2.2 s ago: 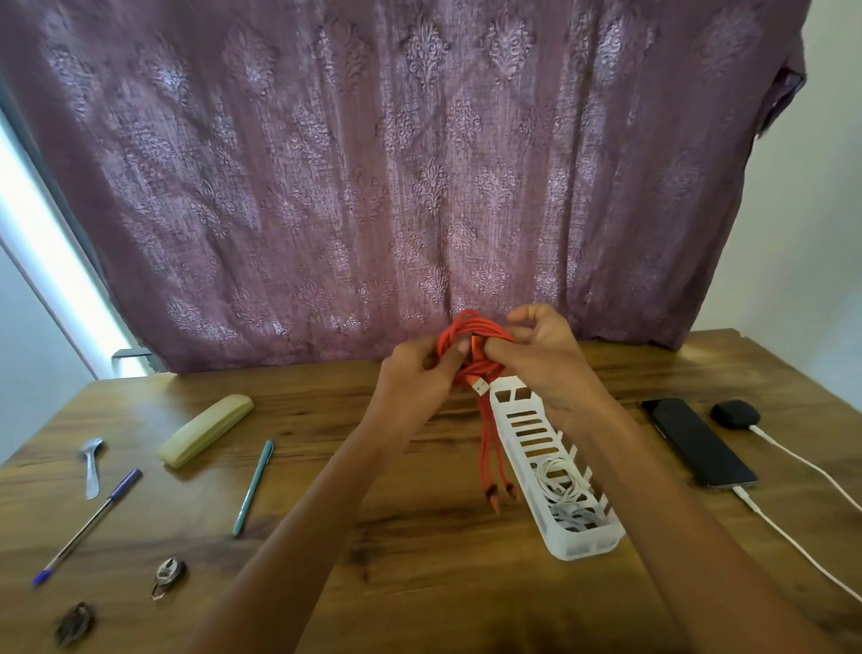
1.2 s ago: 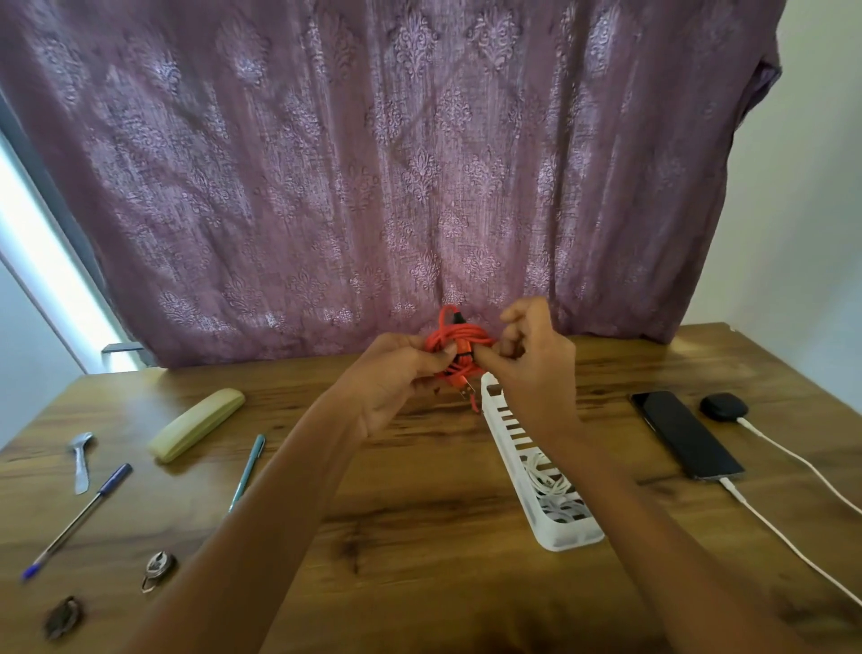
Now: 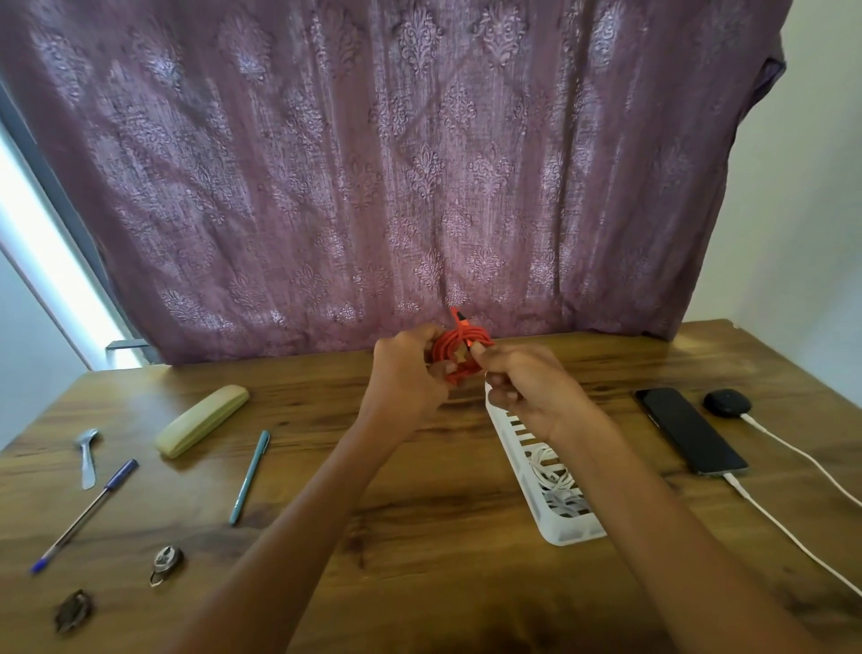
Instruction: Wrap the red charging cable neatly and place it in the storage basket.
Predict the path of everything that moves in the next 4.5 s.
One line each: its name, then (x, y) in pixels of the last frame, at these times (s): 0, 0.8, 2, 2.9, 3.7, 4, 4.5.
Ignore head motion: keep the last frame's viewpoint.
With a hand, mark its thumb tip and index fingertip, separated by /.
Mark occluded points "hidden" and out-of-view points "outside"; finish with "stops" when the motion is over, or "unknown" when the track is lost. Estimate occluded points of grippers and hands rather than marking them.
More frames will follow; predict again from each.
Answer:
red charging cable: (461, 348) (431, 337) (468, 361) (456, 397) (479, 373) (479, 388) (472, 378)
left hand: (447, 364)/(451, 350) (421, 352)/(424, 341) (453, 360)/(461, 339) (440, 335)/(449, 375) (417, 332)/(435, 327) (431, 313)/(446, 327) (443, 363)/(460, 364)
right hand: (465, 352)/(472, 358) (491, 315)/(496, 345) (468, 324)/(469, 331) (449, 388)/(464, 344) (482, 368)/(470, 349) (475, 378)/(466, 359) (492, 374)/(471, 357)

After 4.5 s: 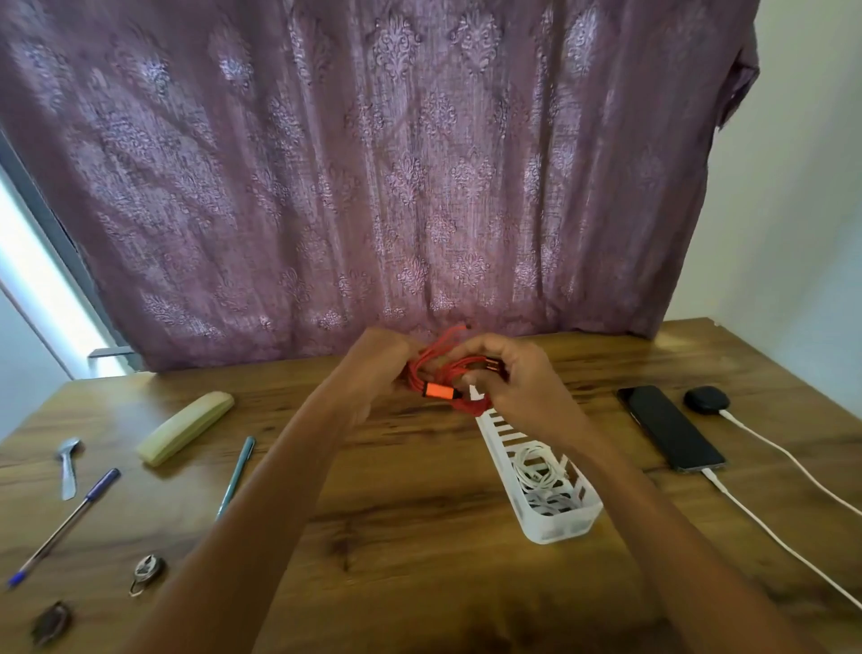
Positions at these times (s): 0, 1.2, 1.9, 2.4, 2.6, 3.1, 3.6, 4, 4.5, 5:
red charging cable: (448, 379) (445, 397) (451, 400) (449, 393) (450, 385) (433, 364) (430, 371) (450, 373) (440, 354) (428, 349)
left hand: (421, 365)/(438, 366) (424, 361)/(452, 384) (450, 375)/(451, 377) (436, 364)/(451, 372) (433, 354)/(445, 364) (423, 333)/(425, 338) (437, 359)/(450, 337) (429, 355)/(439, 339) (416, 349)/(427, 327) (402, 342)/(413, 328)
right hand: (468, 375)/(447, 359) (438, 362)/(435, 365) (444, 356)/(446, 348) (445, 351)/(459, 344) (449, 346)/(456, 340) (445, 362)/(448, 343) (446, 368)/(458, 367) (455, 350)/(465, 329) (453, 344)/(464, 330) (466, 333)/(465, 332)

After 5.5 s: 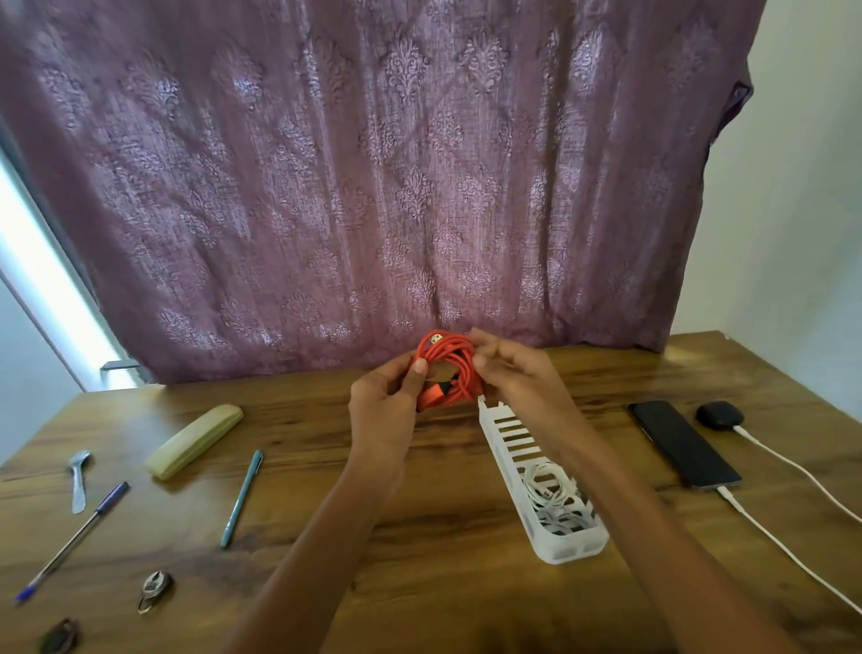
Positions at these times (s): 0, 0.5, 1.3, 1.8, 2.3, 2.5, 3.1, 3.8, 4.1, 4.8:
red charging cable: (447, 368) (454, 375) (459, 385) (459, 390) (459, 398) (460, 394) (468, 388) (529, 401) (531, 399) (517, 420)
left hand: (421, 360)/(434, 350) (428, 366)/(443, 363) (449, 378)/(454, 364) (450, 399)/(463, 365) (457, 413)/(463, 368) (448, 404)/(463, 378) (452, 393)/(454, 376) (511, 394)/(498, 392) (508, 399)/(501, 391) (504, 406)/(514, 398)
right hand: (472, 359)/(465, 369) (476, 376)/(476, 376) (473, 387)/(464, 368) (472, 383)/(469, 365) (468, 389)/(457, 378) (473, 380)/(461, 379) (462, 383)/(454, 387) (547, 389)/(544, 396) (557, 394)/(552, 396) (521, 444)/(508, 434)

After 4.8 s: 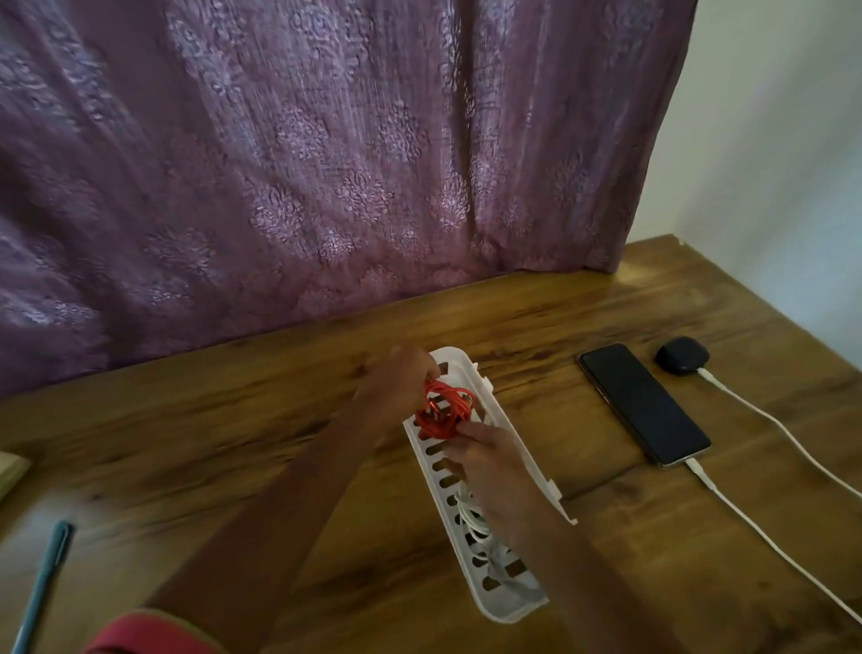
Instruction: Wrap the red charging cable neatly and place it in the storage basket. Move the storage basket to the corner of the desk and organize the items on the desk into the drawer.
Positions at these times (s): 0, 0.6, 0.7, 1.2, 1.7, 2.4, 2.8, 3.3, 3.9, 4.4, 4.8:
red charging cable: (443, 410) (460, 413) (457, 409) (447, 415) (447, 415) (501, 369) (686, 269) (817, 269) (796, 289) stops
white plastic storage basket: (478, 483) (478, 483) (478, 483) (478, 483) (470, 474) (517, 424) (678, 335) (795, 323) (772, 340) stops
left hand: (425, 390)/(439, 373) (440, 402)/(447, 371) (435, 395)/(451, 359) (432, 459)/(414, 422) (453, 520)/(465, 494) (509, 456)/(515, 424) (708, 349)/(726, 328) (830, 332)/(847, 321) (818, 346)/(813, 330) (812, 351)/(788, 335) (814, 348)/(777, 334)
right hand: (451, 450)/(433, 434) (449, 450)/(434, 431) (446, 443)/(434, 426) (507, 436)/(503, 404) (529, 481)/(510, 444) (603, 424)/(574, 393) (820, 323)/(779, 305) outside outside/(849, 313) (858, 343)/(845, 309) (847, 344)/(847, 310)

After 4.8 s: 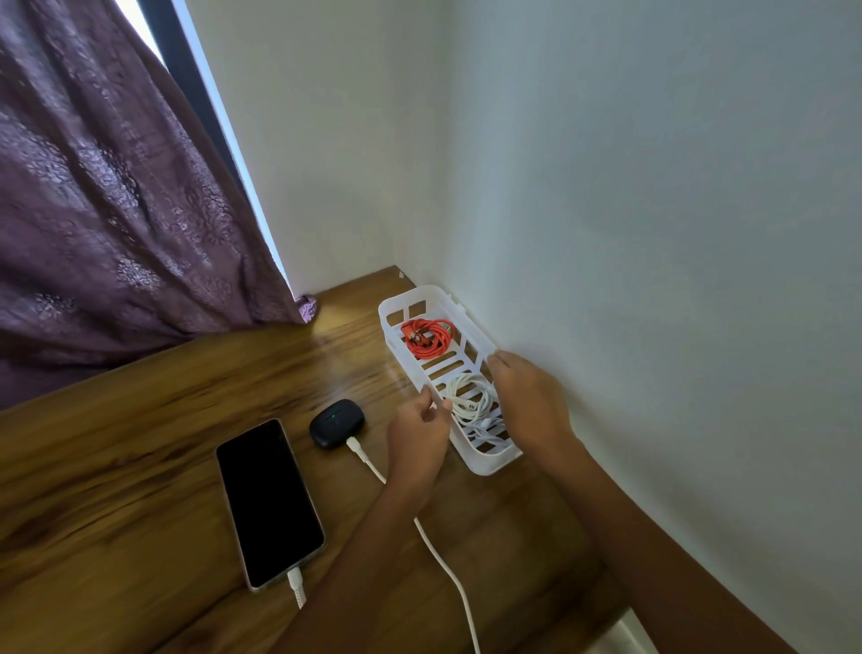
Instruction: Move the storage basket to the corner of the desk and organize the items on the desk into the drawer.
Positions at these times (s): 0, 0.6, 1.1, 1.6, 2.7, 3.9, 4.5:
white plastic storage basket: (451, 379) (468, 352) stops
left hand: (446, 398)/(431, 381) (340, 433)/(317, 382) outside unknown
right hand: (478, 387)/(482, 348) (403, 400)/(405, 358) outside unknown

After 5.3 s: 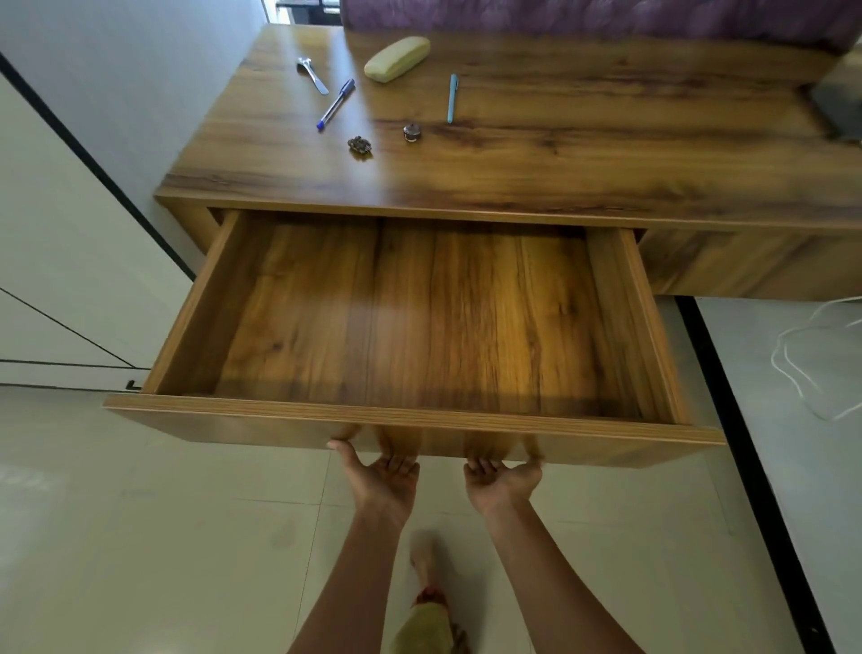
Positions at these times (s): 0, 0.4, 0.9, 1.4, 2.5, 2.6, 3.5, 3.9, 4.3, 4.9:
wooden desk drawer: (418, 330) (416, 348) (405, 343) stops
dark metal keychain: (358, 146) (358, 146) (358, 146) (358, 146) (358, 146) (368, 153) (481, 225) (517, 314) (525, 308) hidden
round silver keychain: (411, 131) (411, 131) (411, 131) (411, 131) (411, 131) (409, 135) (532, 227) (551, 321) hidden hidden
left hand: (338, 432)/(401, 443) (334, 479)/(403, 483) (384, 493)/(343, 477) (475, 345)/(417, 287) (373, 149)/(357, 106) (373, 148)/(361, 116) (492, 237)/(484, 212) (515, 318)/(522, 303) (516, 284)/(518, 262) (351, 95)/(341, 82)
right hand: (529, 444)/(494, 446) (540, 488)/(487, 479) (543, 502)/(501, 501) (583, 360)/(564, 367) (427, 124)/(413, 103) (428, 126)/(402, 103) (535, 232)/(545, 212) (555, 314)/(563, 301) (540, 264)/(551, 255) (432, 97)/(451, 99)

